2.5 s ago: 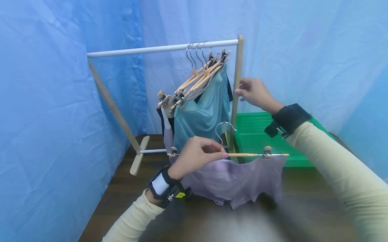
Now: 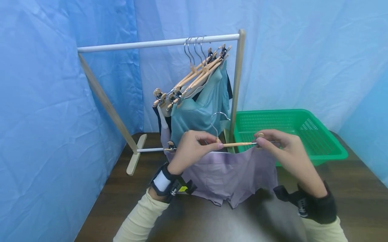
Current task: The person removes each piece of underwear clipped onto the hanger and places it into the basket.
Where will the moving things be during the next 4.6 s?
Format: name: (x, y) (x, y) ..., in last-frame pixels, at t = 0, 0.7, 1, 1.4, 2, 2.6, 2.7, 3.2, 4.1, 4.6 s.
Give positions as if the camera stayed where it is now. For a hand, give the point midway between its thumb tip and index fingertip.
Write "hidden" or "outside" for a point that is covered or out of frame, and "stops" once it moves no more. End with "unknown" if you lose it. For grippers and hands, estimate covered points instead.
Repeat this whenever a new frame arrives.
lilac underwear: (227, 175) (226, 174) (226, 175) (227, 175) (228, 174) (231, 175) (231, 178) (219, 186) (220, 188) (223, 190)
wooden clip hanger: (219, 145) (219, 144) (219, 144) (221, 144) (222, 143) (225, 143) (226, 143) (228, 142) (232, 152) (232, 162)
left hand: (219, 143) (218, 144) (219, 144) (220, 143) (221, 143) (225, 143) (226, 143) (229, 142) (230, 152) (231, 163)
right hand: (253, 138) (252, 137) (252, 137) (254, 137) (256, 136) (261, 136) (262, 136) (266, 135) (265, 137) (263, 141)

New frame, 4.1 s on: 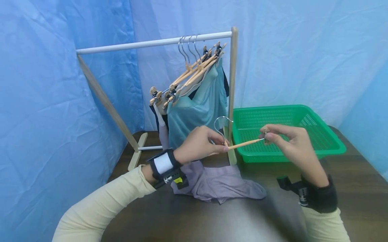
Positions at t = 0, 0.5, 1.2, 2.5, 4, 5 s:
lilac underwear: (216, 183) (219, 184) (219, 185) (203, 186) (201, 195) (204, 192)
wooden clip hanger: (227, 147) (228, 158) (227, 147) (230, 146) (231, 144) (199, 119)
left hand: (225, 148) (227, 158) (227, 149) (230, 149) (231, 146) (201, 119)
right hand: (260, 133) (258, 136) (246, 149) (208, 196) (209, 193) (212, 171)

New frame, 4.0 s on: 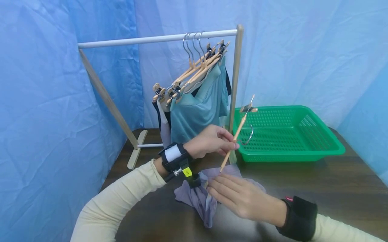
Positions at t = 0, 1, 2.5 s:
lilac underwear: (203, 194) (206, 190) (211, 196)
wooden clip hanger: (233, 143) (203, 117) (185, 129)
left hand: (233, 145) (205, 117) (187, 131)
right hand: (211, 191) (214, 169) (208, 183)

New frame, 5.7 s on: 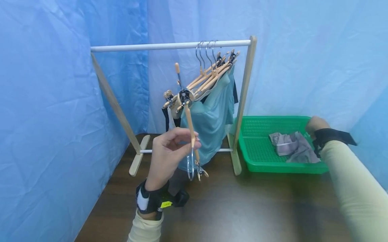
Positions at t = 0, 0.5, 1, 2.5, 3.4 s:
wooden clip hanger: (193, 136) (188, 137) (160, 134) (131, 97) hidden
left hand: (194, 139) (191, 141) (166, 134) (136, 97) unknown

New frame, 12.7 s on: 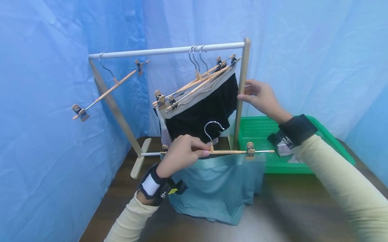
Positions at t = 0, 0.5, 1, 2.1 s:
left hand: (208, 151) (209, 151) (212, 151) (217, 156)
right hand: (238, 91) (245, 122) (246, 148) (246, 149)

